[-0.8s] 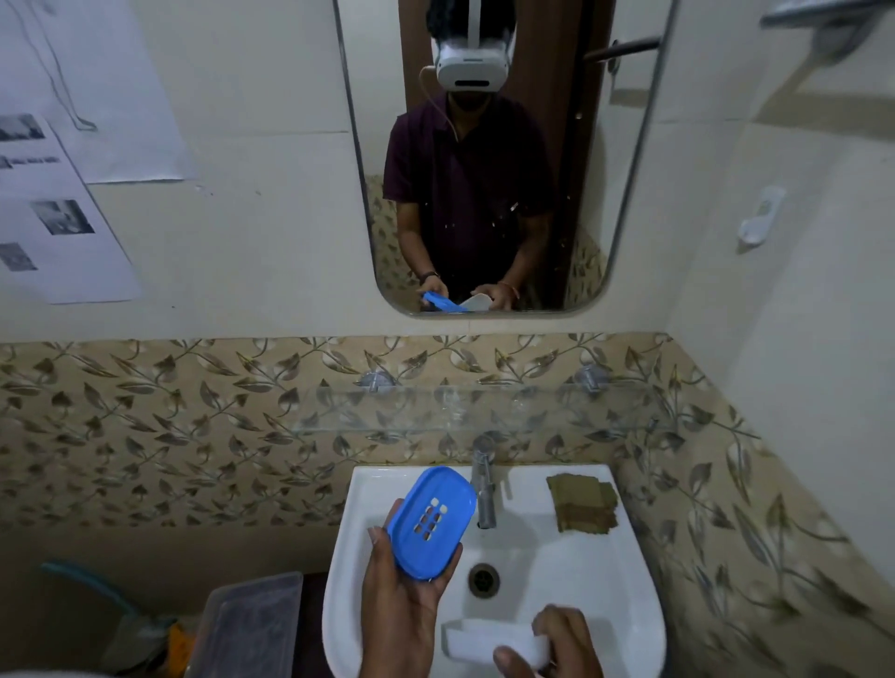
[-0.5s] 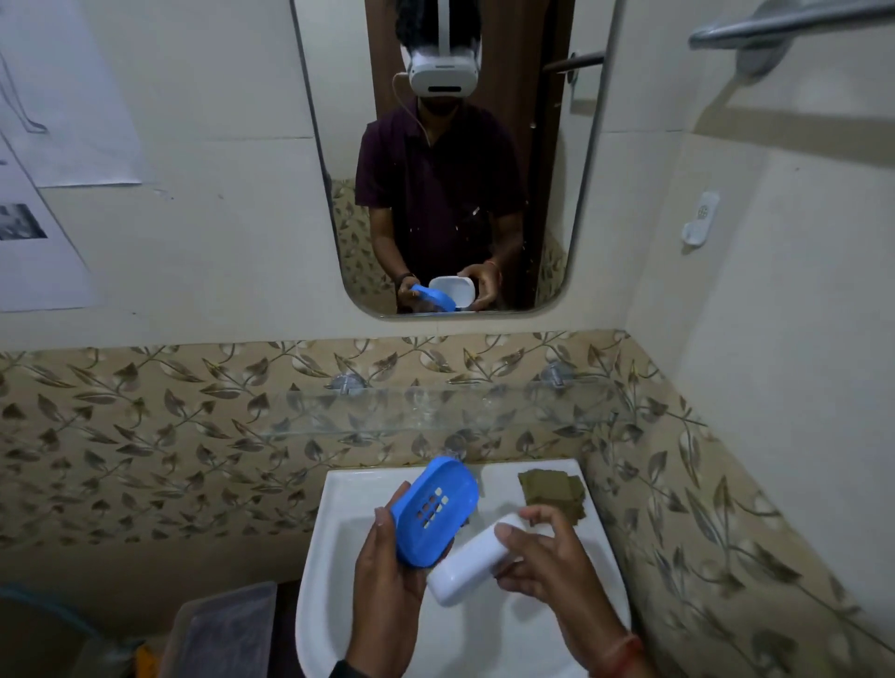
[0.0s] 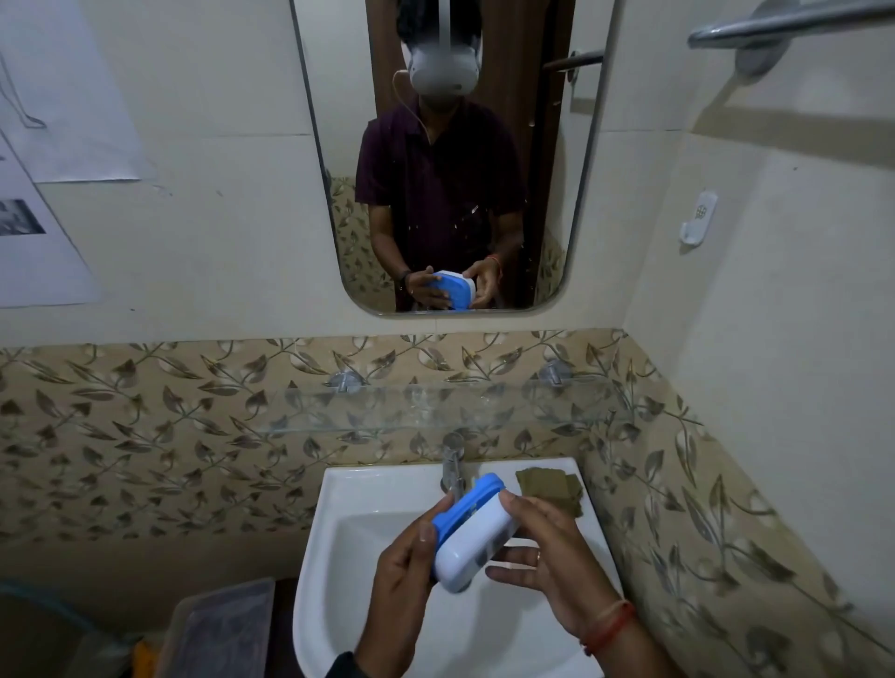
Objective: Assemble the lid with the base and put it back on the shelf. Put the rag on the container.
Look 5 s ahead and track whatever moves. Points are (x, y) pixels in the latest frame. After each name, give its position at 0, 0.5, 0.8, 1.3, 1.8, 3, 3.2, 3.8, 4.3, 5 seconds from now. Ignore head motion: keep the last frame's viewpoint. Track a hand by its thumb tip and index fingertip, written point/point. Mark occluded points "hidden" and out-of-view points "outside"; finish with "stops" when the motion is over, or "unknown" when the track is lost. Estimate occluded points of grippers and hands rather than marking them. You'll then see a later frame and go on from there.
blue soap box base: (466, 506) (471, 509) (466, 512) (456, 513) hidden (460, 409) (458, 406) stops
white soap box lid: (475, 542) (479, 542) (477, 543) (466, 540) (451, 545) (460, 385) (457, 381) stops
left hand: (432, 526)/(455, 501) (437, 535)/(457, 507) (431, 530)/(459, 505) (465, 554)/(448, 503) (434, 538)/(432, 511) (450, 398)/(435, 384) (441, 396)/(427, 377) (434, 395)/(424, 373) (466, 431)/(469, 422) unknown
right hand: (499, 500)/(497, 507) (506, 497)/(496, 500) (506, 495)/(501, 495) (506, 495)/(492, 496) (484, 508)/(486, 513) (473, 412)/(491, 383) (467, 402)/(486, 376) (473, 394)/(487, 371) (522, 417)/(543, 396) unknown

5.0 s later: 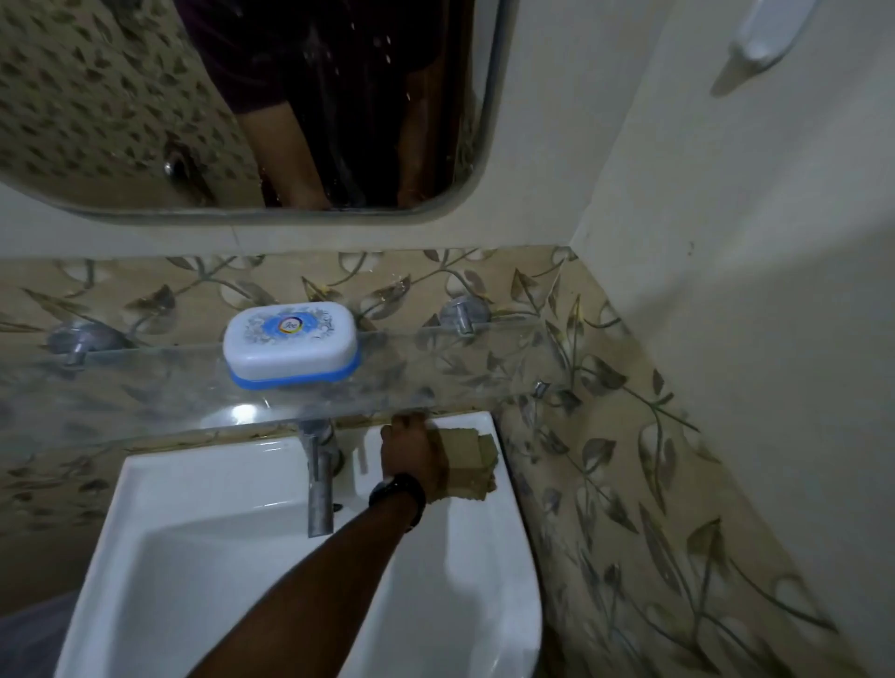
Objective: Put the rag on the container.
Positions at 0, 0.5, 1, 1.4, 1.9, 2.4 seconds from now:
olive-brown rag: hidden hidden outside outside outside (16, 668)

